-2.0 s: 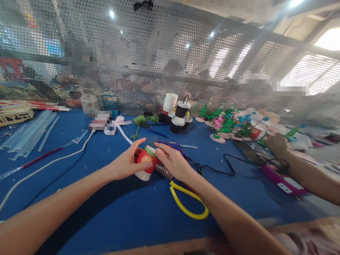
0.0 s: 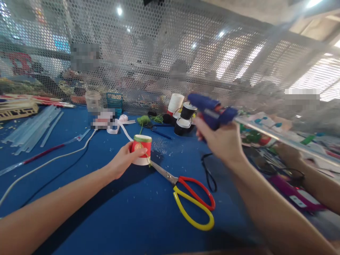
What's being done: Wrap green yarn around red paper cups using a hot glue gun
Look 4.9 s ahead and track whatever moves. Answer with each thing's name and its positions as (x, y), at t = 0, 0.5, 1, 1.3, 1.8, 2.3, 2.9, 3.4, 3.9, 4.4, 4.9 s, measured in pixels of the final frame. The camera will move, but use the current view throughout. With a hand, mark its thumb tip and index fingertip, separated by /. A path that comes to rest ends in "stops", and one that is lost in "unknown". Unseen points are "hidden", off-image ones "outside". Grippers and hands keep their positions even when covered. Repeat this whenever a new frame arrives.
red paper cup: (142, 150) (142, 149) (142, 149) (142, 149) (142, 148) (143, 148) (143, 148) (139, 149) (136, 153) stops
green yarn strand: (143, 140) (143, 139) (143, 140) (142, 139) (142, 139) (142, 138) (142, 138) (145, 141) (143, 157) stops
left hand: (148, 148)/(146, 144) (149, 148)/(148, 142) (150, 149)/(146, 142) (149, 148)/(146, 140) (150, 148)/(147, 140) (149, 147)/(147, 140) (148, 147)/(147, 140) (143, 146)/(140, 142) (138, 157)/(139, 144) (138, 157)/(139, 144) (138, 153)/(138, 149)

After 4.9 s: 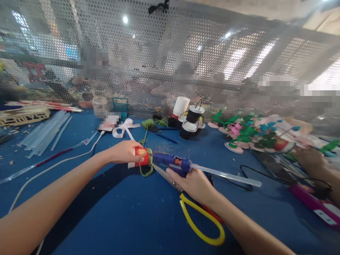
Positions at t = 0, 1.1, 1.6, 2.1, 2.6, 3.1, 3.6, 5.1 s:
red paper cup: (140, 157) (139, 158) (139, 157) (139, 157) (140, 158) (149, 152) (143, 147) (149, 157)
blue hot glue gun: (173, 163) (171, 168) (170, 168) (183, 150) (176, 150) (181, 155) stops
green yarn strand: (149, 164) (149, 163) (149, 163) (149, 163) (149, 166) (160, 151) (158, 155) (163, 155)
left hand: (143, 158)/(143, 153) (143, 156)/(143, 151) (142, 155)/(143, 151) (142, 156)/(142, 148) (144, 158)/(144, 149) (153, 149)/(149, 140) (148, 142)/(144, 138) (151, 146)/(154, 148)
right hand: (167, 169)/(165, 169) (167, 173)/(166, 176) (167, 172)/(167, 176) (178, 156)/(182, 159) (176, 150)/(185, 158) (152, 166)/(154, 171) (161, 165)/(165, 171) (166, 168)/(166, 172)

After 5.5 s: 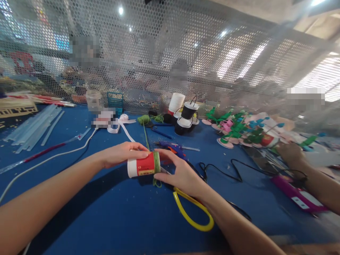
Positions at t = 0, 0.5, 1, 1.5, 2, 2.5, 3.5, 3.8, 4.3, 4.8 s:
red paper cup: (144, 164) (138, 159) (135, 161) (139, 163) (137, 162) (137, 160) (142, 149) (138, 145) (139, 152) (135, 141)
blue hot glue gun: (174, 149) (174, 149) (173, 149) (173, 150) (176, 142) (176, 145) (179, 140) stops
green yarn strand: (157, 168) (148, 170) (146, 174) (149, 174) (147, 174) (148, 167) (150, 163) (149, 163) (163, 147) (159, 146)
left hand: (150, 152)/(150, 154) (140, 151)/(138, 143) (136, 153)/(134, 150) (140, 153)/(141, 152) (139, 154)/(141, 153) (137, 148)/(137, 146) (137, 142)/(137, 140) (133, 139)/(134, 137) (137, 144)/(136, 143) (129, 138)/(131, 137)
right hand: (155, 174)/(155, 150) (144, 168)/(146, 162) (178, 146)/(180, 146) (173, 153)/(185, 159) (174, 150)/(178, 154) (176, 147)/(178, 156) (147, 167)/(148, 162) (154, 166)/(159, 168) (179, 144)/(176, 139) (174, 146)/(171, 147)

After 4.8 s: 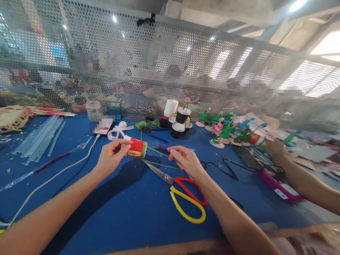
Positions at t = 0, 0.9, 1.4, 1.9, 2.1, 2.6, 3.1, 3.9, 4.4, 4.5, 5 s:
red paper cup: (135, 148) (145, 153) (152, 162) (147, 157) (148, 160) (146, 157) (145, 159) (148, 162) (149, 164) stops
green yarn strand: (157, 152) (155, 160) (157, 166) (159, 157) (161, 162) stops
left hand: (130, 147)/(131, 145) (139, 152)/(137, 148) (150, 172)/(151, 146) (151, 163)/(150, 143) (152, 168)/(153, 146) (147, 164)/(151, 148) (145, 162)/(151, 151) (152, 164)/(151, 155) (153, 165)/(153, 157) (153, 165)/(154, 157) (151, 167)/(156, 159)
right hand: (169, 151)/(167, 151) (162, 159)/(157, 151) (161, 159)/(157, 151) (163, 152)/(163, 163) (162, 154)/(165, 167) (164, 156)/(166, 160) (170, 154)/(170, 154) (164, 160)/(165, 161) (166, 159)/(166, 165) stops

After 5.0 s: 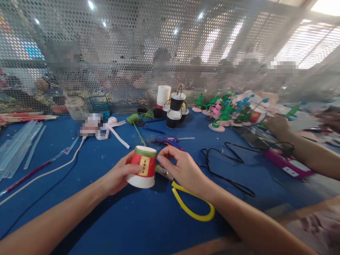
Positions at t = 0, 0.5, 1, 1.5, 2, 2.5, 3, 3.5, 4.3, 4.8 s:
green yarn strand: (156, 157) (154, 154) (154, 154) (153, 154) (153, 155) (153, 156) (154, 156) (151, 156) (149, 158) (148, 156)
left hand: (144, 168)/(149, 156) (153, 169)/(148, 153) (150, 166)/(142, 141) (152, 168)/(147, 145) (153, 167)/(145, 146) (151, 166)/(145, 145) (151, 168)/(144, 144) (150, 169)/(145, 145) (151, 163)/(147, 155) (149, 160)/(146, 154)
right hand: (159, 157)/(160, 162) (157, 155)/(159, 159) (157, 155)/(160, 160) (156, 156)/(158, 160) (156, 157)/(159, 161) (156, 158)/(158, 162) (157, 159)/(159, 164) (155, 159)/(152, 155) stops

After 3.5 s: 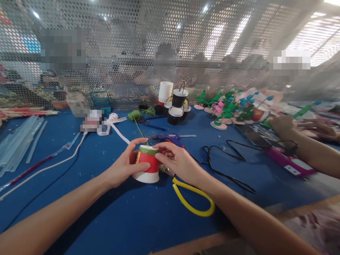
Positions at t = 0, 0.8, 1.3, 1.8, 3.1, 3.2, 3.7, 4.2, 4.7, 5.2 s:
red paper cup: (147, 164) (147, 162) (146, 162) (145, 162) (142, 153) (142, 153) (144, 152) (139, 147) stops
blue hot glue gun: (172, 139) (172, 139) (172, 139) (172, 139) (172, 139) (172, 139) (170, 137) (171, 147) (165, 149) (165, 149)
green yarn strand: (152, 152) (150, 153) (149, 151) (149, 152) (147, 154) (148, 154) (148, 154) (144, 148) stops
left hand: (151, 164)/(146, 141) (152, 159)/(148, 150) (150, 156)/(147, 149) (152, 159)/(147, 150) (144, 151)/(139, 142) (144, 150)/(140, 142) (140, 148)/(138, 141) (135, 142)/(131, 137) stops
right hand: (156, 155)/(153, 151) (155, 156)/(154, 153) (154, 156)/(152, 152) (155, 156)/(152, 152) (159, 157)/(160, 164) (171, 139)/(171, 144) (174, 140)/(175, 138) (164, 152)/(168, 159) (163, 155)/(170, 165) (163, 155)/(172, 165)

